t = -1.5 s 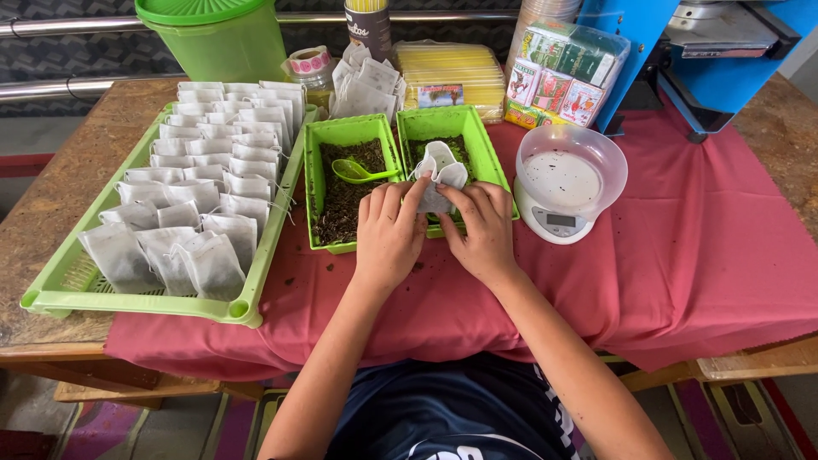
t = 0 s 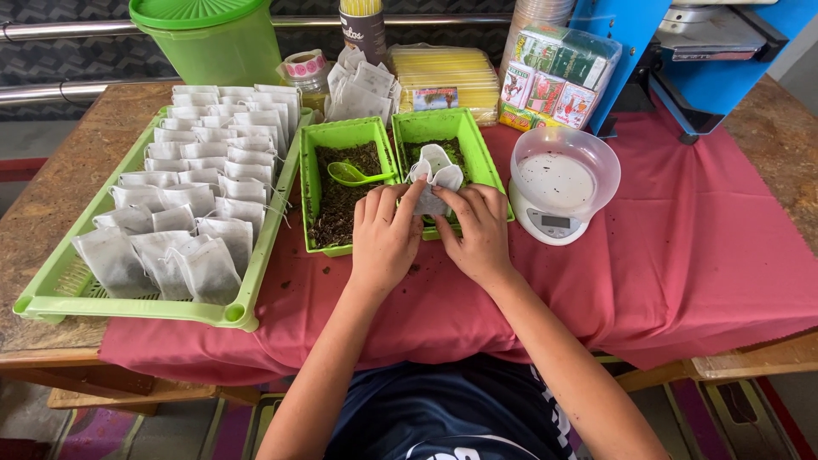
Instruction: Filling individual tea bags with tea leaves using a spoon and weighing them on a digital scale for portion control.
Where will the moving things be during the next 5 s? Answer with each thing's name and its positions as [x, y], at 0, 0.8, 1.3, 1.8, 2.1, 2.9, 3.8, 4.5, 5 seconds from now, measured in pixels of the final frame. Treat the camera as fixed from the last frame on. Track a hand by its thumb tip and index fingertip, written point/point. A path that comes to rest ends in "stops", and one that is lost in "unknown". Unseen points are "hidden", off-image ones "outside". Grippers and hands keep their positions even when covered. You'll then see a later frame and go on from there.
white filled tea bag: [433, 178] [431, 185] [429, 185] [428, 188] [429, 188] [427, 176] [434, 201] [411, 170] [420, 186]
left hand: [413, 210]/[420, 180] [412, 213]/[419, 186] [413, 214]/[419, 184] [414, 217]/[417, 186] [412, 216]/[418, 184] [417, 208]/[421, 182] [415, 213]/[419, 181] [406, 199]/[395, 182] [417, 204]/[401, 187]
right hand: [438, 212]/[434, 188] [436, 213]/[441, 174] [440, 211]/[435, 186] [438, 213]/[436, 187] [436, 213]/[441, 185] [440, 208]/[435, 190] [461, 196]/[453, 187] [438, 209]/[439, 198] [432, 217]/[436, 201]

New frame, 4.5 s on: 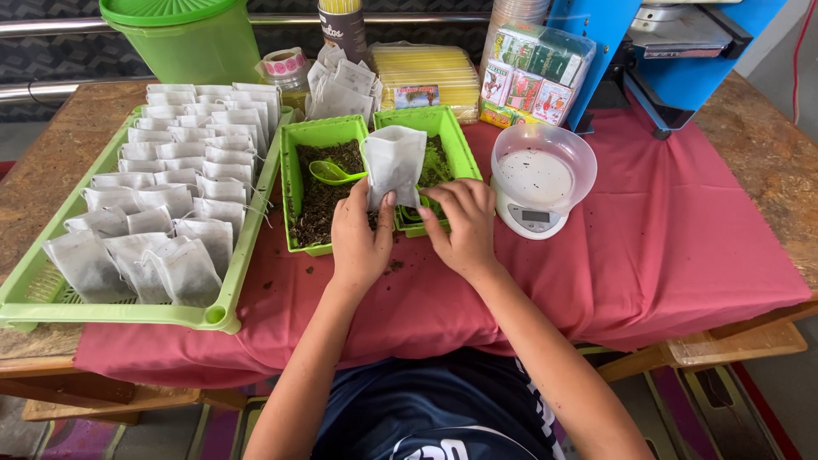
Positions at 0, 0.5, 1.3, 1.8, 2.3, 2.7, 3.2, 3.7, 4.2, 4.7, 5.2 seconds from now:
white filled tea bag: [394, 167] [403, 184] [132, 46] [84, 90] [122, 117] [137, 130] [134, 125] [112, 121] [124, 113] stops
left hand: [390, 197]/[378, 180] [401, 202]/[385, 185] [145, 81]/[126, 88] [99, 107]/[75, 108] [140, 132]/[115, 129] [151, 136]/[136, 137] [148, 140]/[142, 149] [106, 107]/[76, 110] [228, 76]/[229, 83] [325, 98]/[318, 94] [321, 93]/[321, 93]
right hand: [422, 206]/[423, 195] [417, 214]/[420, 199] [172, 70]/[121, 6] [103, 72]/[93, 73] [106, 80]/[113, 87] [113, 98]/[118, 103] [138, 110]/[133, 111] [153, 74]/[144, 83] [359, 49]/[371, 36] [360, 97]/[362, 80] [381, 103]/[382, 95]

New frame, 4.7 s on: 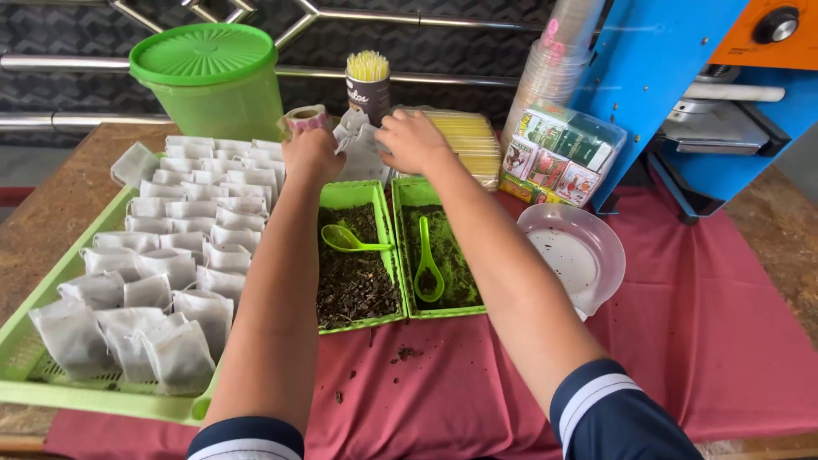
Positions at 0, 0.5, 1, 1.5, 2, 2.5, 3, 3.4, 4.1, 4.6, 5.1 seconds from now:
white drawstring tea bag: hidden hidden [346, 149] [370, 122] [381, 145] [395, 192] [397, 219] [389, 227] [391, 233] [395, 232] [385, 221]
left hand: [344, 155]/[337, 149] [340, 150]/[340, 148] [325, 123]/[330, 119] [355, 101]/[363, 98] [346, 128]/[347, 133] [387, 213]/[389, 194] [392, 223]/[391, 217] [384, 220]/[392, 216] [384, 216]/[391, 220] [388, 217]/[389, 224] [366, 209]/[368, 218]
right hand: [379, 157]/[381, 141] [399, 164]/[400, 155] [400, 160]/[408, 142] [375, 129]/[376, 122] [383, 152]/[403, 143] [397, 189]/[406, 184] [403, 214]/[398, 203] [389, 221]/[391, 203] [392, 218]/[393, 206] [401, 216]/[396, 209] [409, 207]/[406, 205]

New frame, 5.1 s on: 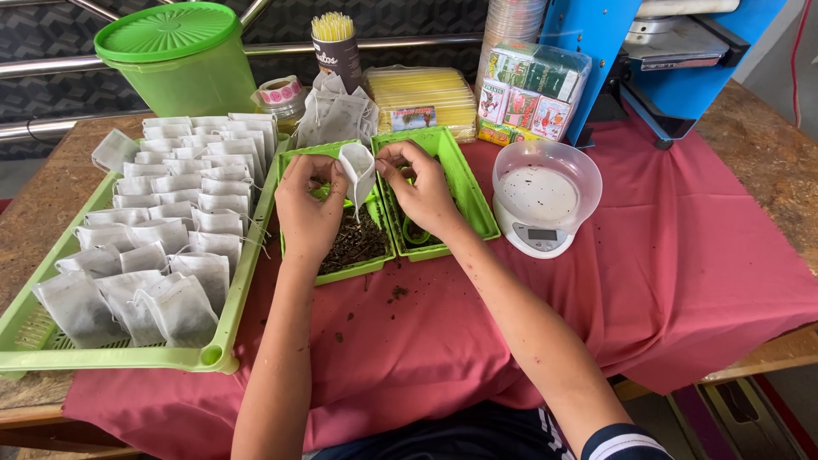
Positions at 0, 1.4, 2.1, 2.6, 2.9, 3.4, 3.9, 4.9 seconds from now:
left hand: [335, 163]/[337, 173] [333, 165]/[335, 147] [341, 177]/[350, 147] [337, 172]/[348, 148] [337, 178]/[346, 154] [345, 179]/[346, 166] [348, 186]/[333, 190] [328, 161]/[320, 140]
right hand: [380, 159]/[377, 157] [379, 157]/[369, 149] [364, 170]/[360, 166] [378, 158]/[375, 159] [377, 158]/[376, 160] [373, 157]/[372, 160] [365, 168]/[362, 167] [373, 165]/[365, 166]

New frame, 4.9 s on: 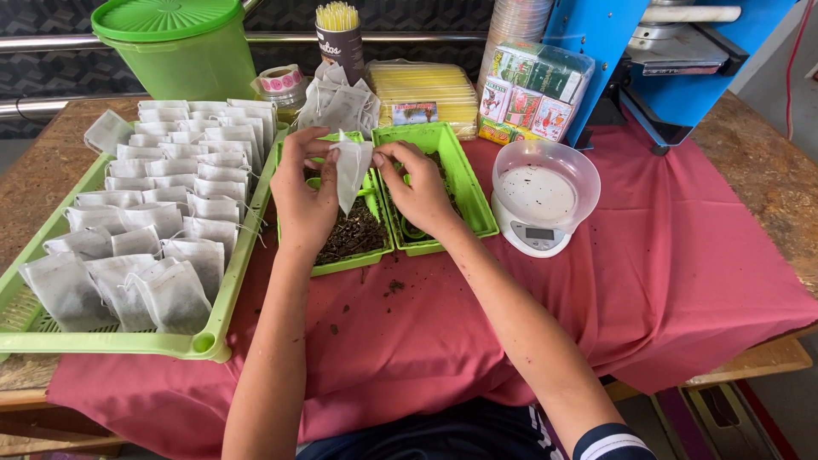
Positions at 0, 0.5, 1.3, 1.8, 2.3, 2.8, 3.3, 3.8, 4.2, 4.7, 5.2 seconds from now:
white drawstring tea bag: [350, 170] [320, 162] [296, 168] [296, 168] [297, 168] [294, 165] [295, 167] [305, 172] [309, 178] [337, 189] [330, 176]
green plastic spoon: [358, 193] [347, 192] [373, 210] [349, 220] [339, 225] [342, 197] [338, 194] [346, 171] [347, 179] [352, 180] [346, 162]
left hand: [331, 152]/[325, 129] [296, 150]/[300, 124] [274, 146]/[271, 129] [274, 147]/[272, 130] [277, 148]/[276, 131] [272, 144]/[268, 128] [272, 148]/[271, 130] [287, 167]/[299, 156] [296, 171]/[308, 159] [333, 173]/[344, 166] [307, 159]/[317, 148]
right hand: [376, 158]/[367, 158] [366, 195]/[367, 190] [380, 143]/[373, 155] [365, 159]/[361, 171] [340, 193]/[336, 196] [353, 197]/[354, 194] [366, 193]/[362, 187] [394, 156]/[387, 151] [389, 156]/[379, 153] [368, 175]/[354, 170] [388, 149]/[378, 141]

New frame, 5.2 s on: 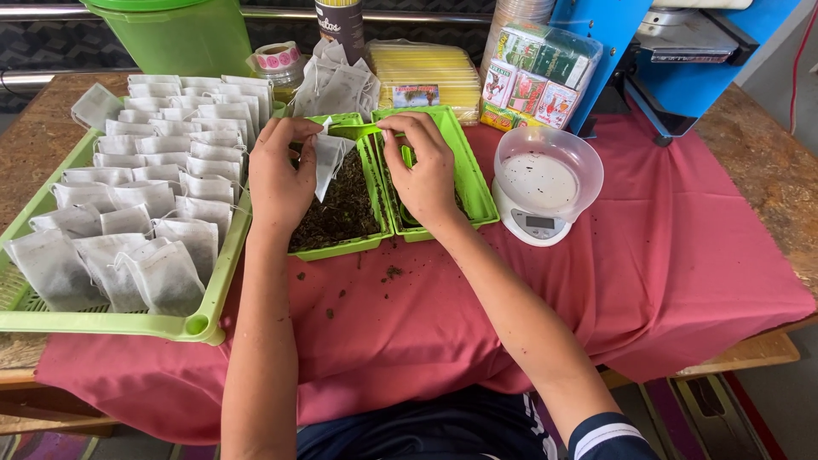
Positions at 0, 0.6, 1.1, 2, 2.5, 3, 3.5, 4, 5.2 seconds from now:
white drawstring tea bag: [330, 158] [329, 163] [330, 159] [314, 156] [293, 143] [311, 148] [331, 166] stops
green plastic spoon: [353, 132] [353, 154] [351, 138] [353, 130] [335, 177] [361, 186] [377, 154] [371, 155] [355, 157]
left hand: [306, 140]/[316, 128] [321, 141]/[324, 132] [310, 143]/[314, 132] [283, 149]/[278, 115] [259, 142]/[249, 104] [279, 145]/[277, 106] [314, 159]/[320, 132] [320, 159]/[331, 132] [330, 152]/[339, 126]
right hand: [390, 131]/[380, 123] [359, 161]/[351, 139] [376, 137]/[366, 126] [394, 127]/[386, 116] [357, 163]/[347, 160] [375, 151]/[367, 165] [432, 117]/[415, 130] [422, 117]/[406, 131] [367, 147]/[362, 152]

